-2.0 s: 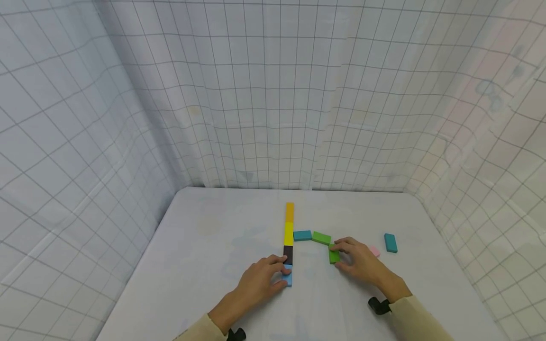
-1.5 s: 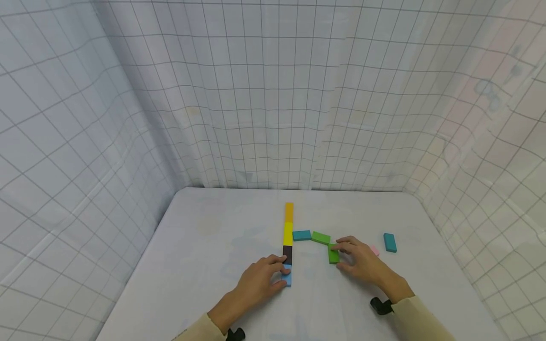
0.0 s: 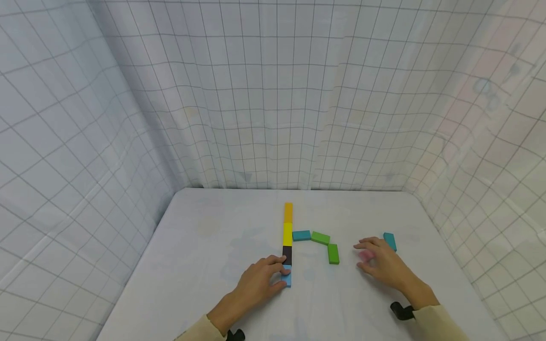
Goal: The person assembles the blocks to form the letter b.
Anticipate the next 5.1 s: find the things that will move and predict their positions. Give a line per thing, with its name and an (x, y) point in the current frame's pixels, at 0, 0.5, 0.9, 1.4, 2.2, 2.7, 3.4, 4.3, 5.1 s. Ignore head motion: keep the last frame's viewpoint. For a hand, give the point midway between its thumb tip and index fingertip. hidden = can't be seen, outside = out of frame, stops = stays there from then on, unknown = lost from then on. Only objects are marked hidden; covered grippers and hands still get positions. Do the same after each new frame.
pink block: (366, 255) (366, 255) (366, 255) (368, 255) (368, 256) (365, 258) (357, 258) (344, 257) (320, 271)
right hand: (347, 256) (353, 258) (355, 258) (356, 257) (357, 258) (354, 259) (347, 259) (334, 259) (310, 273)

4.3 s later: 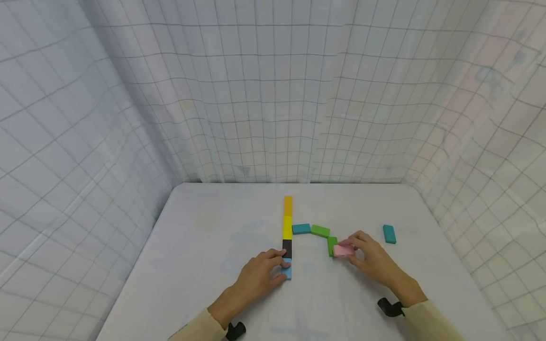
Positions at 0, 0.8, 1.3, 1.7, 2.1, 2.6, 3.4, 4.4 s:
pink block: (344, 250) (320, 264) (312, 269) (306, 271) stops
right hand: (334, 252) (310, 266) (300, 271) (295, 273) (292, 274) (291, 274) (295, 271) (318, 250)

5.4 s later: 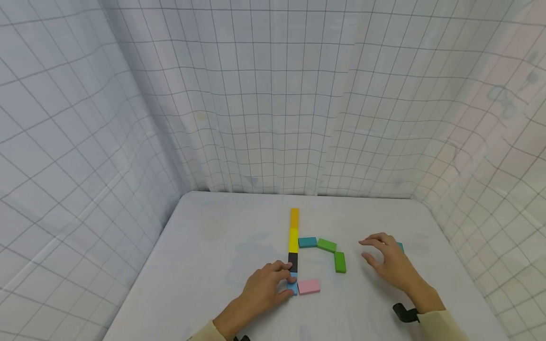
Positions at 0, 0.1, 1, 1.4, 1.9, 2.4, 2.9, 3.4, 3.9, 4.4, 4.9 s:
teal block: (401, 247) (401, 247) (401, 247) (401, 247) (399, 252) (398, 255) (395, 257) (390, 258) (386, 258) (379, 259) (370, 259)
right hand: (352, 250) (355, 249) (378, 251) (380, 250) (384, 245) (382, 249) (380, 251) (376, 252) (369, 252) (361, 254) (354, 255)

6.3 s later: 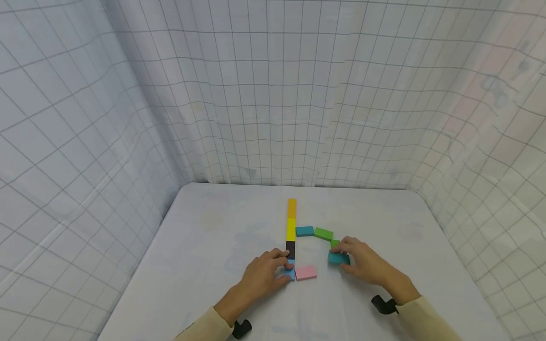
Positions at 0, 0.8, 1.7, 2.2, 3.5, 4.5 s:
teal block: (339, 259) (330, 265) (325, 266) stops
right hand: (327, 259) (318, 265) (313, 268) (314, 268) (328, 250) (327, 251)

